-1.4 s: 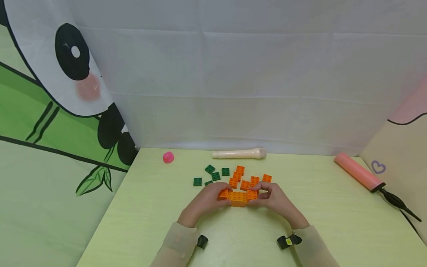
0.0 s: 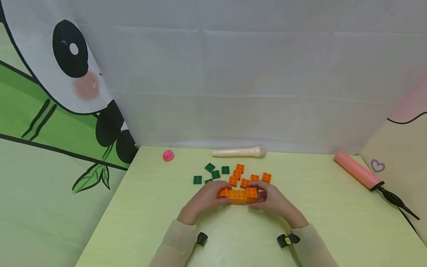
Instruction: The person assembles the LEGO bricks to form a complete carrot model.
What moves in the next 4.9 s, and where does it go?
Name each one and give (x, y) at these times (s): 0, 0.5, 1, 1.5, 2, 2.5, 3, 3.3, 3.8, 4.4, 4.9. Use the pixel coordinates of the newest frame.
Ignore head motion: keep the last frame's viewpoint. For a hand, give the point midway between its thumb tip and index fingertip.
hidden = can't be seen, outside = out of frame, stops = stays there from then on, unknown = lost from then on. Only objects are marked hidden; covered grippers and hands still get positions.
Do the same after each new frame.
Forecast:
orange LEGO carrot assembly: (238, 197) (238, 196) (239, 197) (240, 197) (240, 196) (237, 202) (237, 202) (237, 204) stops
orange square LEGO brick: (266, 177) (266, 177) (265, 178) (267, 178) (266, 177) (262, 181) (244, 187) (235, 194) (231, 197) stops
right hand: (242, 196) (248, 190) (260, 177) (259, 177) (259, 177) (255, 181) (238, 187) (230, 194) (227, 197) (226, 199) (225, 200)

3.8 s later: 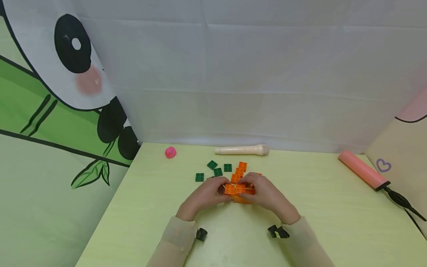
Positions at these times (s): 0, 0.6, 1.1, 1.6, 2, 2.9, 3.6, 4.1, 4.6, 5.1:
orange square LEGO brick: (240, 189) (240, 190) (240, 191) (239, 194) (236, 198) (236, 197) hidden hidden hidden hidden
orange square LEGO brick: hidden hidden hidden hidden hidden hidden (255, 191) (260, 193) (264, 194) (265, 194)
right hand: (233, 190) (233, 192) (232, 193) (231, 197) (228, 201) (230, 194) (251, 189) (257, 193) stops

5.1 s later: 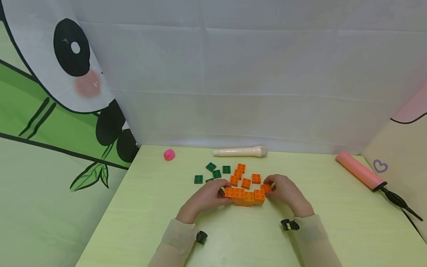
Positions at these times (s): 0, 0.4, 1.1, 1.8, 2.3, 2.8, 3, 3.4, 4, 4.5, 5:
orange LEGO carrot assembly: (244, 197) (244, 197) (242, 202) (239, 206) (239, 206) (238, 205) (239, 205) (240, 202) stops
orange square LEGO brick: (266, 188) (267, 188) (259, 187) (246, 198) (245, 200) (246, 201) (246, 201) (248, 198) (248, 198) (248, 199) hidden
right hand: (259, 190) (259, 189) (249, 187) (237, 199) (238, 202) (237, 203) (238, 203) (240, 200) (240, 201) (239, 201) (245, 188)

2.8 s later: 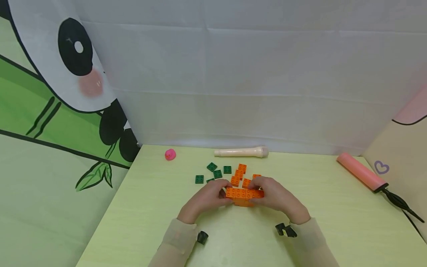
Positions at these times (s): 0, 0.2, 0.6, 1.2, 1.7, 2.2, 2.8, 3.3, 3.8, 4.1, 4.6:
orange square LEGO brick: (257, 176) (257, 176) (257, 176) (257, 176) (257, 176) (257, 176) (259, 177) (263, 181) (262, 181) (264, 182) (258, 175)
right hand: (243, 195) (243, 195) (245, 193) (245, 194) (244, 194) (250, 181) (257, 179) (259, 179) (255, 182) (256, 183) (251, 176)

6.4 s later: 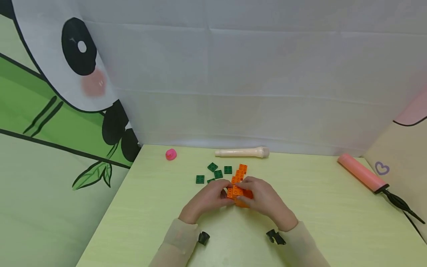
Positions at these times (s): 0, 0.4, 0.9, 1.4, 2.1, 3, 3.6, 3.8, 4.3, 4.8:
orange square LEGO brick: hidden hidden hidden hidden (248, 183) (262, 186) (263, 186) (263, 184) (258, 183) (248, 192)
right hand: (231, 192) (230, 193) (230, 193) (229, 190) (249, 180) (255, 184) (255, 186) (255, 184) (249, 184) (241, 193)

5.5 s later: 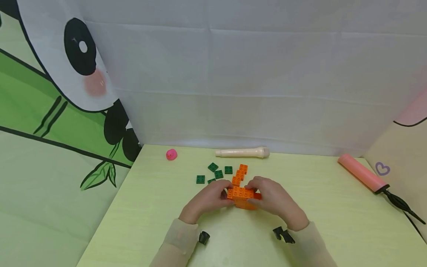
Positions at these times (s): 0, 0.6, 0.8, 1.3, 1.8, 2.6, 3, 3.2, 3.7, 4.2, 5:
orange LEGO carrot assembly: (245, 200) (244, 199) (244, 199) (245, 199) (245, 198) (248, 198) (250, 195) (250, 195) (251, 191) (253, 188) (252, 187)
orange square LEGO brick: (244, 168) (244, 168) (244, 168) (244, 168) (244, 168) (244, 169) (250, 168) (257, 176) (259, 172) (262, 170) (266, 171)
right hand: (241, 195) (241, 196) (241, 196) (241, 197) (238, 194) (243, 170) (247, 170) (250, 172) (252, 173) (253, 169) (256, 171)

